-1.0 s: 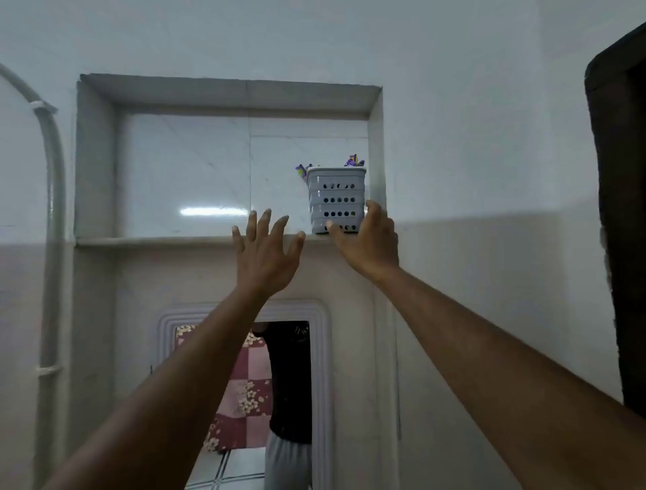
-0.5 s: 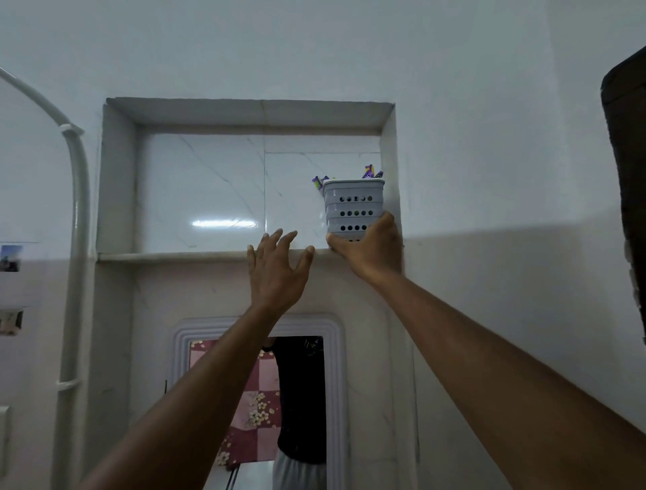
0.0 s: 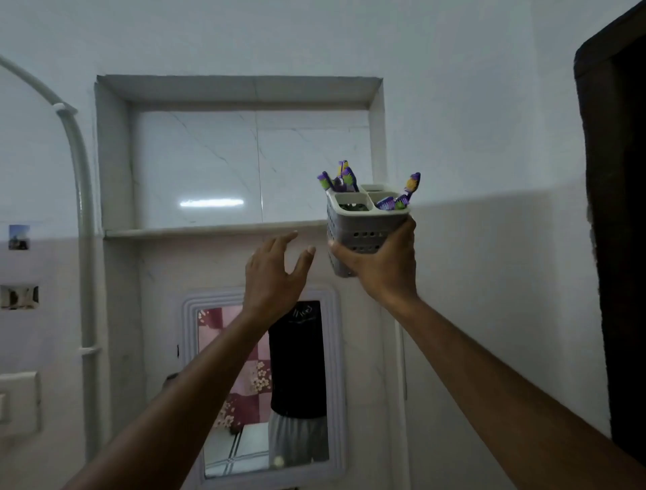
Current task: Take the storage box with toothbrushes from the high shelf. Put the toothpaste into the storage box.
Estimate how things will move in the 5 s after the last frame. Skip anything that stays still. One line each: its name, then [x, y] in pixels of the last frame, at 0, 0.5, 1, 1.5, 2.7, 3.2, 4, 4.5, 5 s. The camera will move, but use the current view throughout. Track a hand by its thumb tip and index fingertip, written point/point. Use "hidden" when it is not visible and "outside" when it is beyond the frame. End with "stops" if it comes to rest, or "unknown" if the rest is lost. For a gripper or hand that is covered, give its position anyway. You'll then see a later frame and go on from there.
gray perforated toothbrush storage box: [366, 230] [371, 439] outside outside outside outside outside outside outside
left hand: [310, 248]/[295, 232] [317, 443]/[301, 422] outside outside outside outside outside outside outside
right hand: [326, 241]/[393, 211] [339, 467]/[391, 413] outside outside outside outside outside outside outside

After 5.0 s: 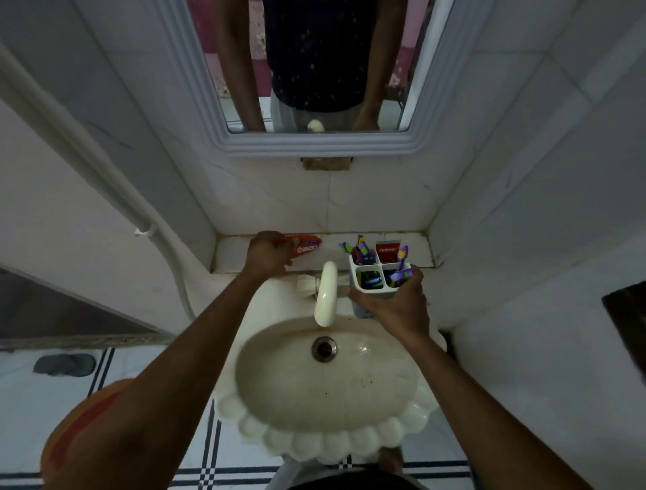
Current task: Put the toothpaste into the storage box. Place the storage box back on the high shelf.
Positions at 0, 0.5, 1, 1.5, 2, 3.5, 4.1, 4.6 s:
gray perforated toothbrush storage box: [381, 279] [383, 279] [385, 279] [384, 279] [403, 277] hidden hidden hidden
red and blue Colgate toothpaste tube: [389, 254] [386, 252] [384, 253] [384, 253] [403, 239] hidden hidden hidden
red Closeup toothpaste tube: [297, 245] [360, 237] [388, 277] [382, 278] [395, 260] hidden hidden hidden
left hand: [295, 240]/[288, 246] [352, 230]/[346, 224] [375, 257]/[376, 251] [367, 262]/[373, 259] [348, 252]/[342, 243] unknown
right hand: [346, 289]/[403, 265] [352, 296]/[408, 274] [355, 298]/[409, 274] [353, 293]/[407, 274] [373, 283]/[426, 260] unknown

